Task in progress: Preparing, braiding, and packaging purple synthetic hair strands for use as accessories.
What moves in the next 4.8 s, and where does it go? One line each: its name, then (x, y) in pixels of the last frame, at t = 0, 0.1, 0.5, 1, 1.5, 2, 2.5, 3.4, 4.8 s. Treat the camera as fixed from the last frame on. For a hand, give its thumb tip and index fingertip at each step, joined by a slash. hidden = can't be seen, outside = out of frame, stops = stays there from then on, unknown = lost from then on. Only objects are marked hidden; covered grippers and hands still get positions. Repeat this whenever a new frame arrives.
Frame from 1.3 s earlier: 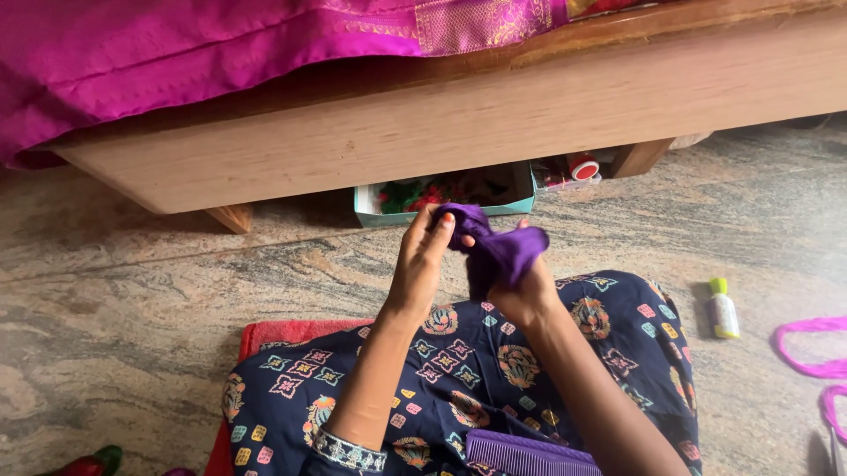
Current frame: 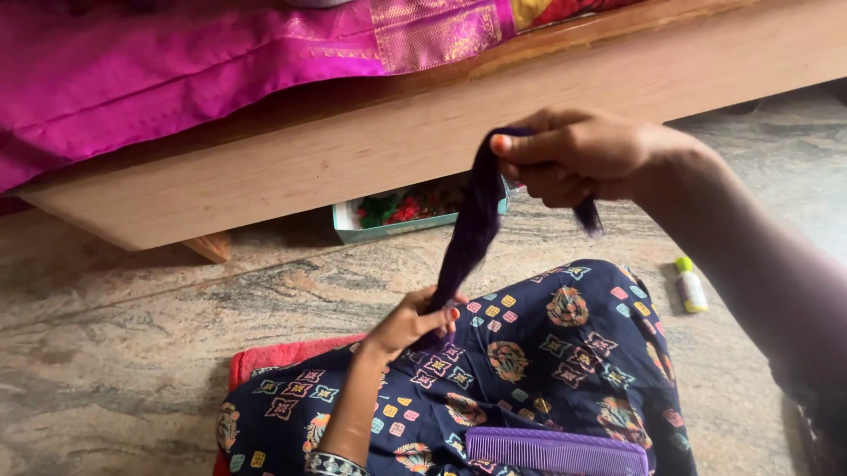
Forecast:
purple synthetic hair bundle: (476, 218) (473, 210) (496, 170) (605, 173) (706, 186) (608, 180) (585, 304) (548, 302) (569, 302)
purple plastic comb: (556, 451) (556, 451) (556, 451) (556, 451) (556, 451) (556, 451) (556, 451) (556, 451) (564, 317)
left hand: (454, 317)/(464, 301) (463, 325)/(471, 318) (466, 324)/(448, 255) (536, 317)/(530, 273) (595, 318)/(565, 237) (595, 262)/(603, 261) (491, 275)/(495, 276) (478, 284)/(483, 280) (478, 331)/(484, 325)
right hand: (500, 143)/(522, 174) (495, 126)/(522, 159) (499, 15)/(545, 84) (715, 42)/(743, 91) (742, 122)/(763, 159) (716, 63)/(752, 109) (687, 297)/(687, 313) (636, 289)/(630, 278) (579, 355)/(560, 330)

